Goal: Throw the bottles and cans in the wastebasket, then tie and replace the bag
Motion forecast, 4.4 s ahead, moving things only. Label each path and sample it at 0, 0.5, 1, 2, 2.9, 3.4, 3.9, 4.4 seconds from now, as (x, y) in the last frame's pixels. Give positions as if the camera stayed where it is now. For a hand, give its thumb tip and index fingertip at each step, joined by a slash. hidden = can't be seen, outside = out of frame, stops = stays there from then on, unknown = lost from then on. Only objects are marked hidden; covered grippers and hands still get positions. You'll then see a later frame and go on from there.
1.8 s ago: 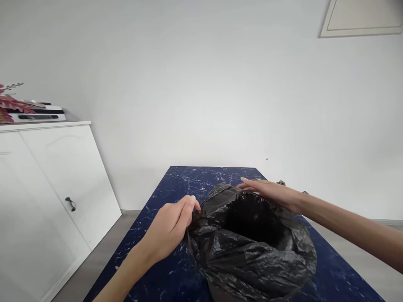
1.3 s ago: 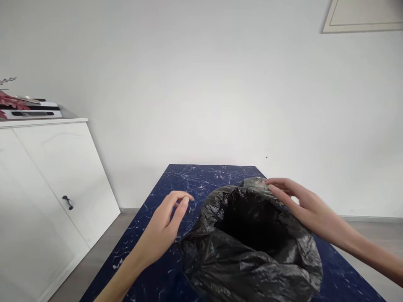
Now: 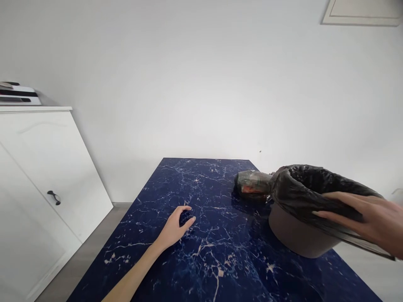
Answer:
left hand: (194, 217)/(192, 209) (197, 201)/(198, 203) (202, 207)/(199, 214) stops

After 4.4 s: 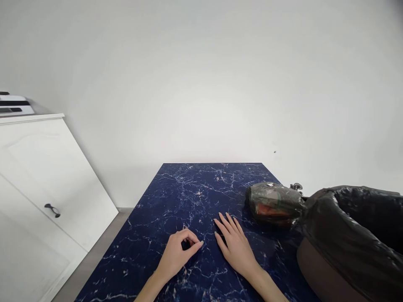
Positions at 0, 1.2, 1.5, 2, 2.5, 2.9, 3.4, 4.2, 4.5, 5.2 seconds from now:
translucent black garbage bag: (274, 204) (273, 200) (271, 200) (265, 195) (251, 193) (240, 192) (233, 194) (221, 210) (214, 215) (196, 224)
left hand: (203, 241)/(200, 248) (203, 242)/(200, 249) (203, 242)/(200, 249) (203, 242)/(200, 250) (204, 241)/(200, 249) (203, 241)/(201, 248) (204, 241)/(201, 248) (198, 238)/(199, 228) (195, 239)/(199, 230) (166, 222)/(166, 217)
right hand: (216, 234)/(213, 219) (275, 206)/(294, 198) (284, 207)/(297, 200) (273, 208)/(287, 203) unknown

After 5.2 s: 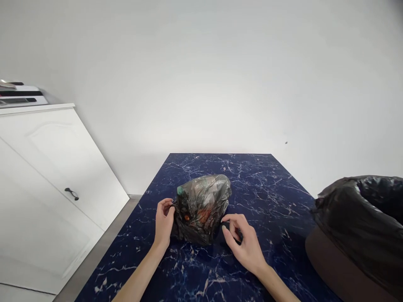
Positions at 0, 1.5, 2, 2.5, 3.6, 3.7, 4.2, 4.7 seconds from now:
translucent black garbage bag: (201, 209) (194, 238) (203, 240) (203, 239) (198, 245) (197, 247) (200, 242) (198, 241)
orange soda can: (203, 217) (203, 217) (203, 217) (204, 240) (132, 216) stops
left hand: (173, 206)/(173, 202) (155, 239)/(160, 233) (192, 248)/(193, 218) (187, 247)/(195, 225) (141, 213)/(125, 198) (139, 215)/(123, 202) (166, 241)/(176, 242) (182, 231)/(188, 218)
right hand: (223, 229)/(221, 221) (214, 290)/(202, 273) (235, 224)/(233, 223) (228, 231)/(234, 242) (238, 227)/(247, 240) (237, 230)/(247, 243) (238, 232)/(248, 244) (230, 227)/(238, 233)

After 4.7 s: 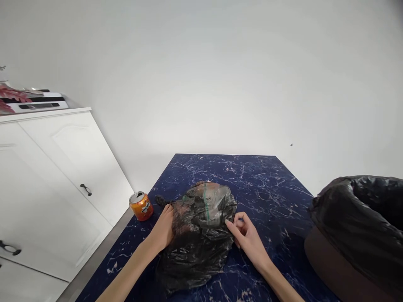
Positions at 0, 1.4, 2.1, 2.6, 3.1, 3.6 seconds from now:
translucent black garbage bag: (198, 232) (205, 237) (210, 232) (214, 231) (216, 230) (217, 236)
left hand: (185, 223)/(190, 212) (115, 200)/(109, 194) (191, 254)/(200, 262) (199, 216)/(201, 197) (190, 208)/(193, 195) (194, 213)/(194, 204)
right hand: (228, 221)/(237, 227) (244, 215)/(249, 216) (249, 215)/(252, 215) stops

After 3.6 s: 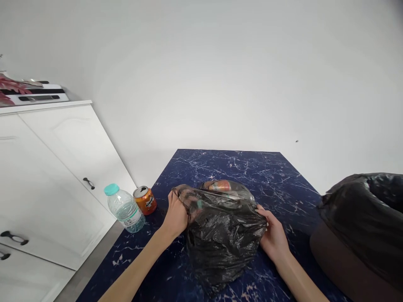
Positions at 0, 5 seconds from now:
orange soda can: (218, 186) (153, 232)
left hand: (198, 207)/(198, 199) (155, 238)/(152, 218)

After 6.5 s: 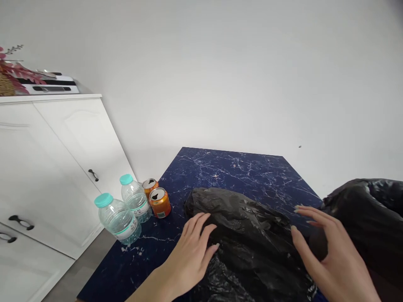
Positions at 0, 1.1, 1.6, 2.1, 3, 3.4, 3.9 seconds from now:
translucent black garbage bag: (249, 247) (230, 240) (227, 249) (225, 259) (220, 245) (221, 215) (219, 210)
left hand: (215, 246)/(217, 228) (210, 298)/(223, 256) unknown
right hand: (285, 228)/(289, 209) (256, 256)/(255, 225) unknown

